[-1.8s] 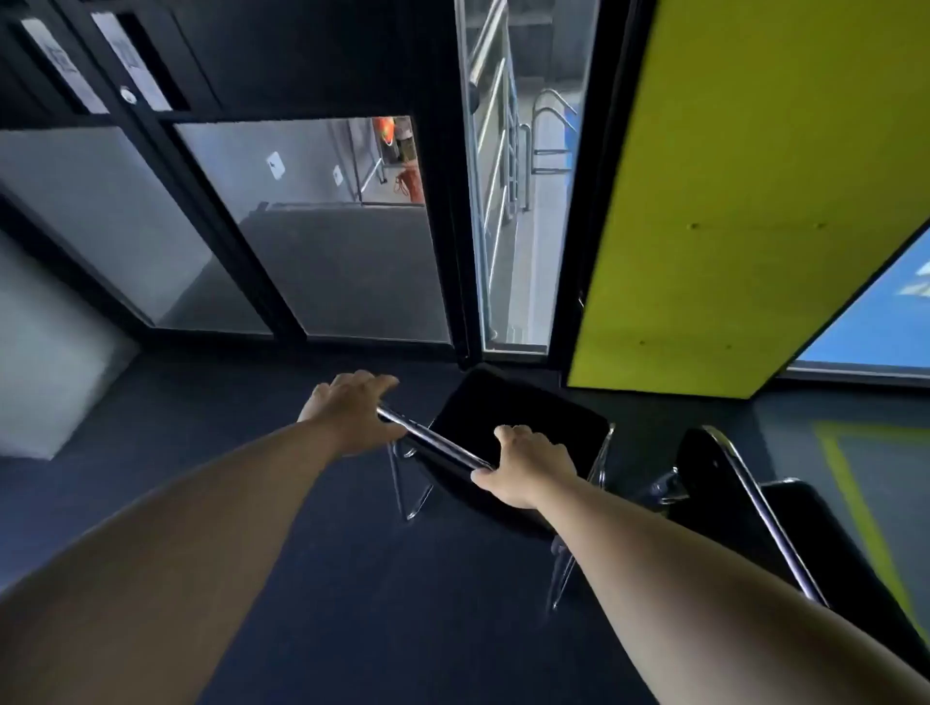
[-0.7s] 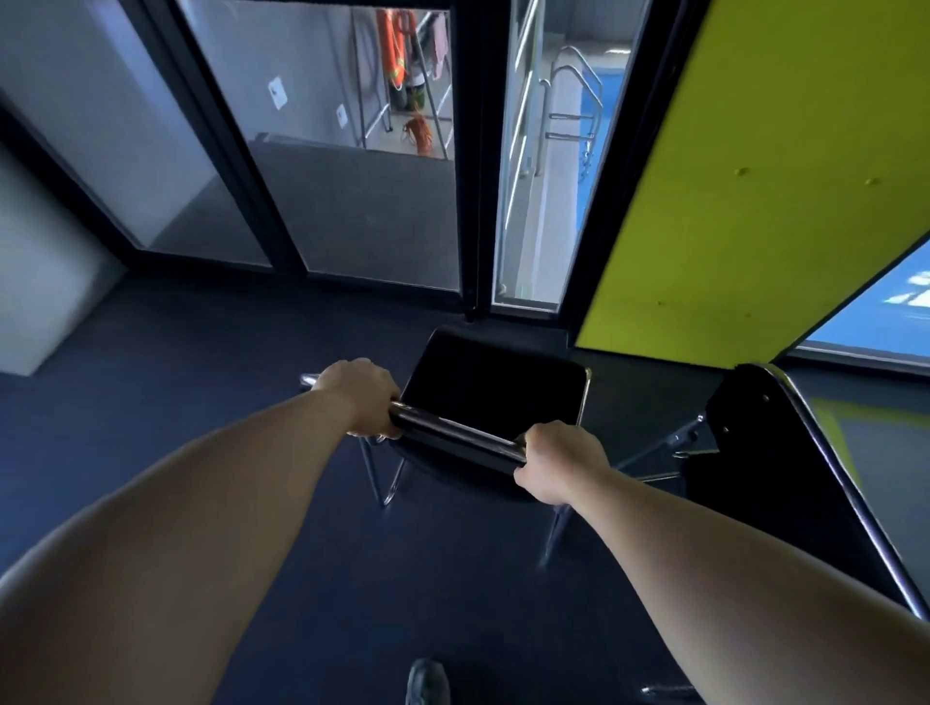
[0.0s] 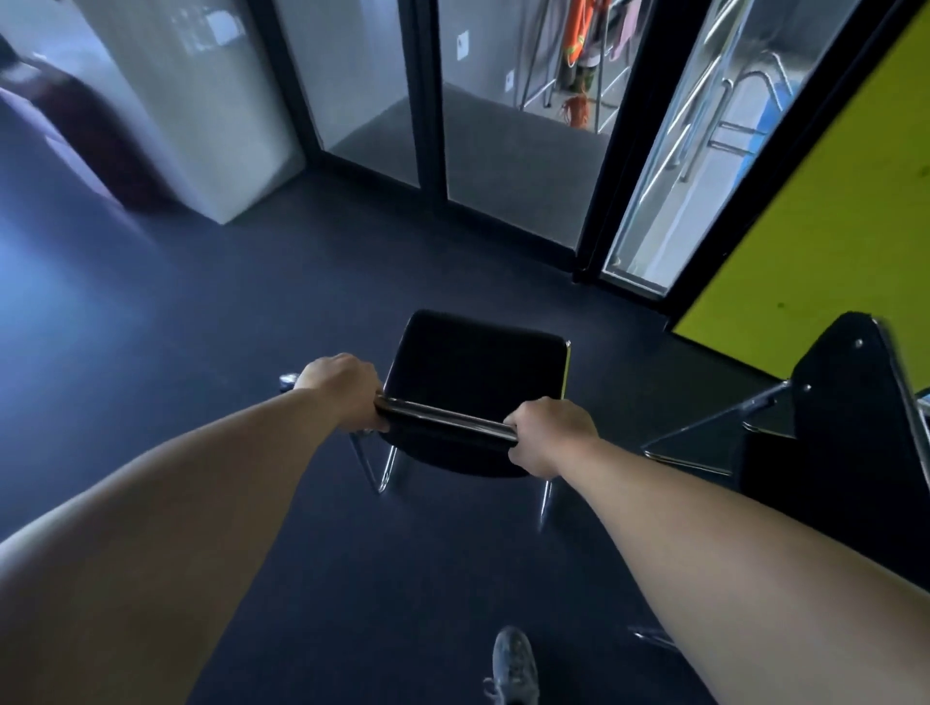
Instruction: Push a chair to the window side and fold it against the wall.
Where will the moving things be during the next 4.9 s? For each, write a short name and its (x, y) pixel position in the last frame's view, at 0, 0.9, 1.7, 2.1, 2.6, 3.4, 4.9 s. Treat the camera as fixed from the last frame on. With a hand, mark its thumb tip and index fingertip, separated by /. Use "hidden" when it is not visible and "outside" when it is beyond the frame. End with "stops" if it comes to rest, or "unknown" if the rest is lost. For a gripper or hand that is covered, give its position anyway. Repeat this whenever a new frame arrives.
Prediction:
black chair with chrome frame: (468, 404) (228, 671) outside outside outside outside outside
left hand: (395, 425)/(376, 412) outside outside outside outside outside outside
right hand: (526, 445)/(518, 450) (348, 641)/(337, 649) outside outside/(79, 656) outside outside outside

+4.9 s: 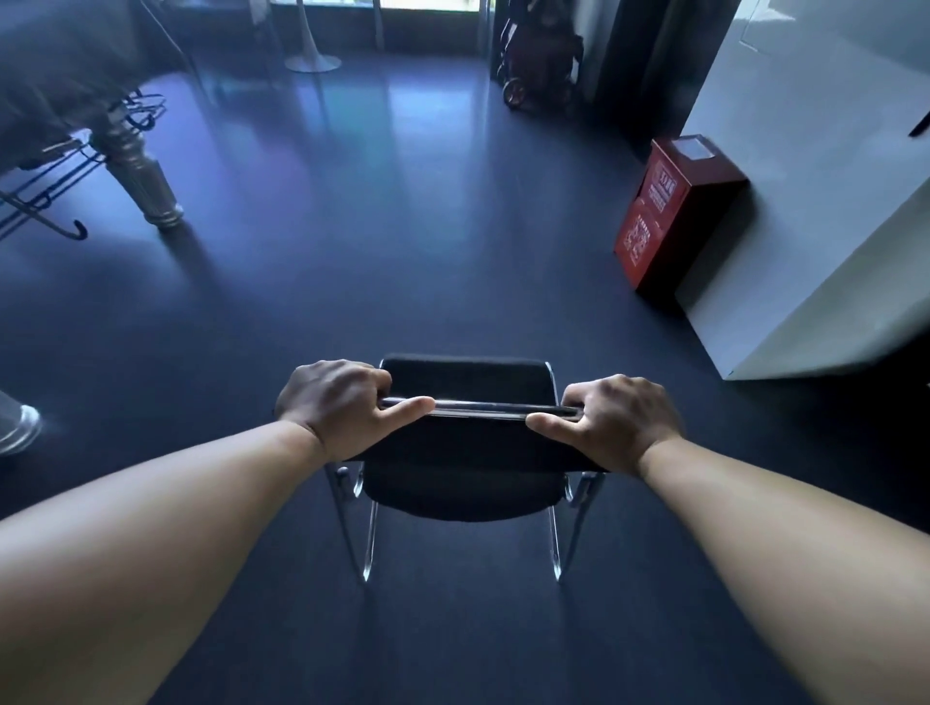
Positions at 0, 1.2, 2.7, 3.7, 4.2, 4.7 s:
black chair with chrome frame: (465, 451) (475, 212) (458, 87) (445, 41) (442, 29) (445, 15)
left hand: (430, 404)/(366, 403) (452, 170)/(410, 185) (440, 57)/(413, 70) (431, 13)/(409, 29) (429, 2)/(409, 16) outside/(415, 3)
right hand: (532, 419)/(573, 420) (512, 177)/(538, 188) (478, 63)/(497, 76) (461, 22)/(479, 35) (457, 10)/(474, 22) outside/(473, 9)

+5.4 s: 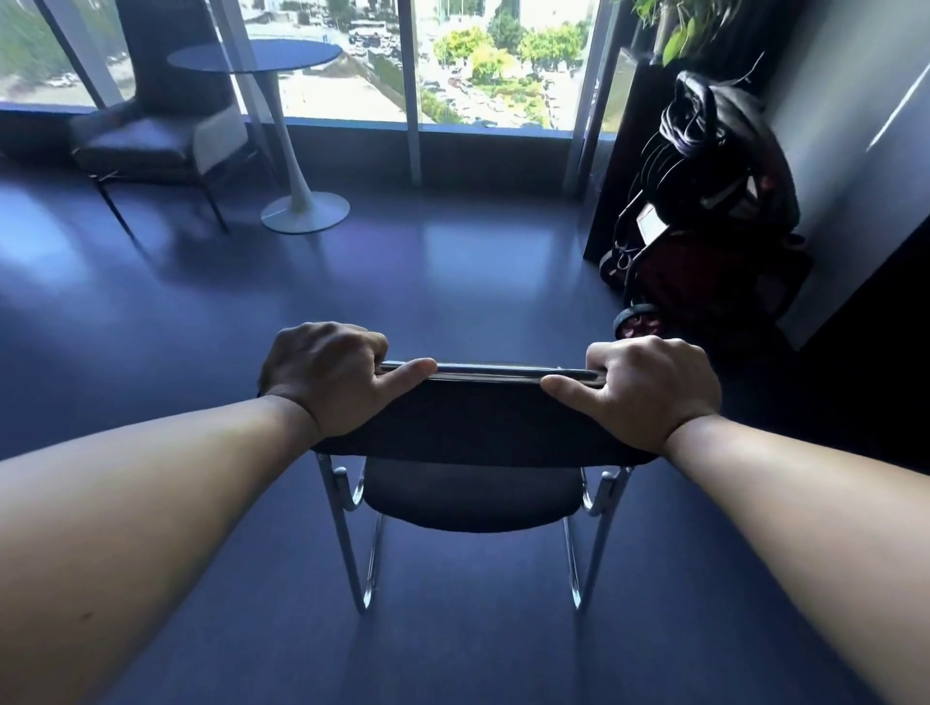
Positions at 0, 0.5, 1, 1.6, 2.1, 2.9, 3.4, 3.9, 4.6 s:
black chair with chrome frame: (472, 454) (466, 301) (476, 232) (495, 164) (494, 130) (497, 98) (515, 75) (515, 61) (513, 51)
left hand: (427, 364)/(358, 371) (433, 237)/(383, 251) (452, 175)/(410, 190) (478, 125)/(444, 141) (479, 100)/(452, 112) (489, 70)/(466, 83) (500, 54)/(479, 64) (502, 50)/(484, 54) (504, 42)/(488, 54)
right hand: (549, 385)/(610, 386) (516, 256)/(567, 271) (520, 191)/(558, 207) (532, 135)/(560, 151) (524, 107)/(551, 121) (525, 78)/(547, 91) (533, 59)/(551, 72) (533, 54)/(552, 61) (534, 48)/(550, 57)

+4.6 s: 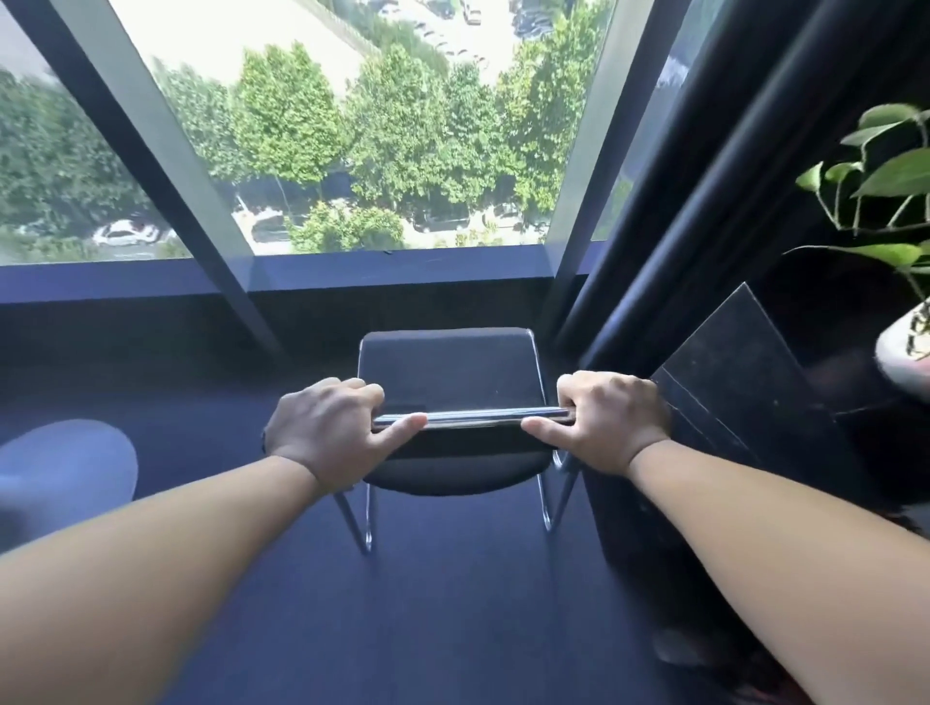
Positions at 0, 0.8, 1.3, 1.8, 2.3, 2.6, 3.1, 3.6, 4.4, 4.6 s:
black chair with chrome frame: (453, 424) (449, 424) (424, 420) (425, 432) (429, 450) (427, 457) (442, 431) (450, 419) (471, 405) (471, 406)
left hand: (415, 415)/(360, 425) (429, 414)/(401, 451) (490, 401)/(468, 454) (538, 382)/(544, 390) (518, 292)/(519, 233) (538, 288)/(556, 255) (506, 234)/(497, 208) (478, 234)/(472, 194) (446, 228)/(432, 174) (450, 233)/(431, 179)
right hand: (530, 422)/(580, 413) (538, 425)/(555, 420) (562, 339)/(607, 281) (553, 285)/(546, 263) (530, 374)/(529, 341) (527, 391)/(523, 344) (554, 309)/(542, 291) (567, 292)/(577, 271) (560, 214)/(558, 196) (562, 212)/(560, 196)

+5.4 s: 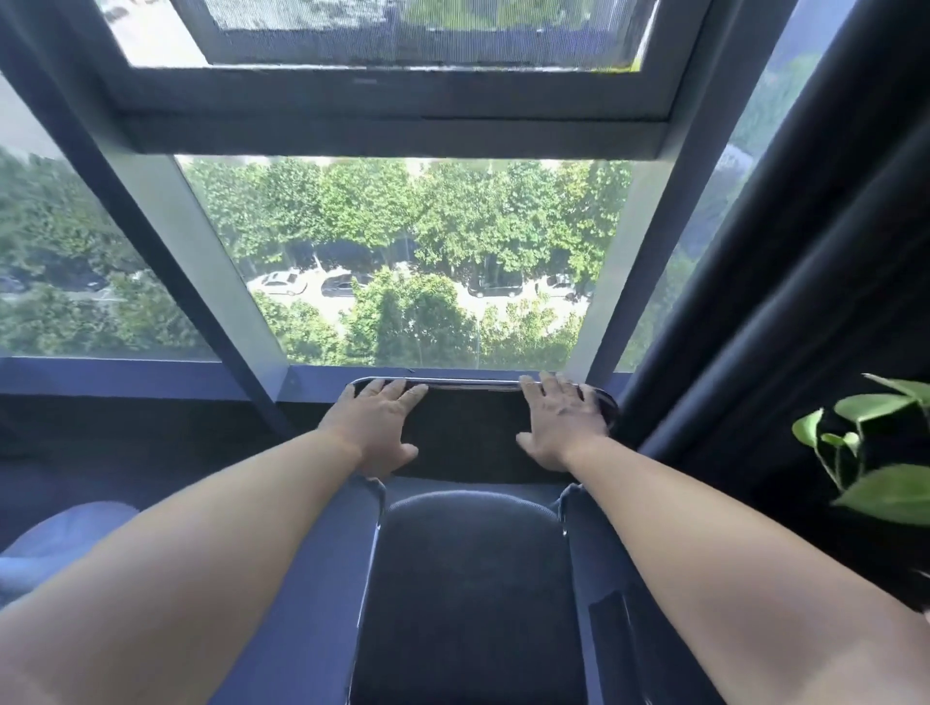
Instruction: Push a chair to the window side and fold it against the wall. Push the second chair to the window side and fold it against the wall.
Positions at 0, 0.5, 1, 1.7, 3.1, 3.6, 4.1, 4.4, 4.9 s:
black chair with chrome frame: (471, 538) (505, 582) (505, 582) hidden hidden hidden hidden hidden hidden
left hand: (418, 444)/(424, 378) (480, 636)/(541, 504) unknown
right hand: (519, 428)/(525, 372) (603, 667)/(654, 554) unknown

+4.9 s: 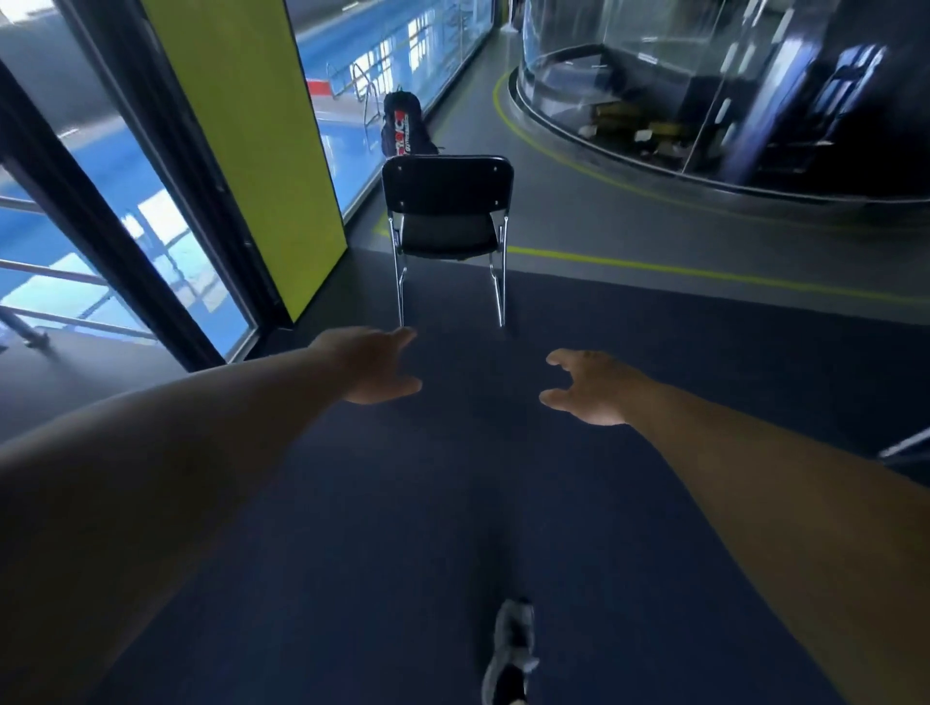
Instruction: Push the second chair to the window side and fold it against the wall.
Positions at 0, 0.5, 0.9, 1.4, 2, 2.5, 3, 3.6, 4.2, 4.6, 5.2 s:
black chair with chrome frame: (449, 215) (449, 215) (449, 215) (454, 215) (451, 235) (450, 233) (443, 241) (446, 262) (454, 265) (489, 281) (528, 284)
left hand: (422, 380)/(415, 320) (442, 196)/(432, 169) (439, 157)/(433, 139) (441, 149)/(434, 133) (437, 173)/(432, 172) (437, 173)/(429, 176) (445, 182)/(438, 185) (480, 202)/(469, 209) (503, 205)/(497, 206) (557, 205)/(556, 216) (591, 196)/(597, 207)
right hand: (540, 392)/(546, 353) (516, 204)/(518, 191) (492, 159)/(493, 154) (478, 146)/(481, 136) (475, 174)/(476, 176) (472, 174)/(475, 176) (485, 179)/(485, 182) (504, 188)/(506, 187) (516, 183)/(519, 178) (545, 181)/(543, 189) (565, 170)/(561, 172)

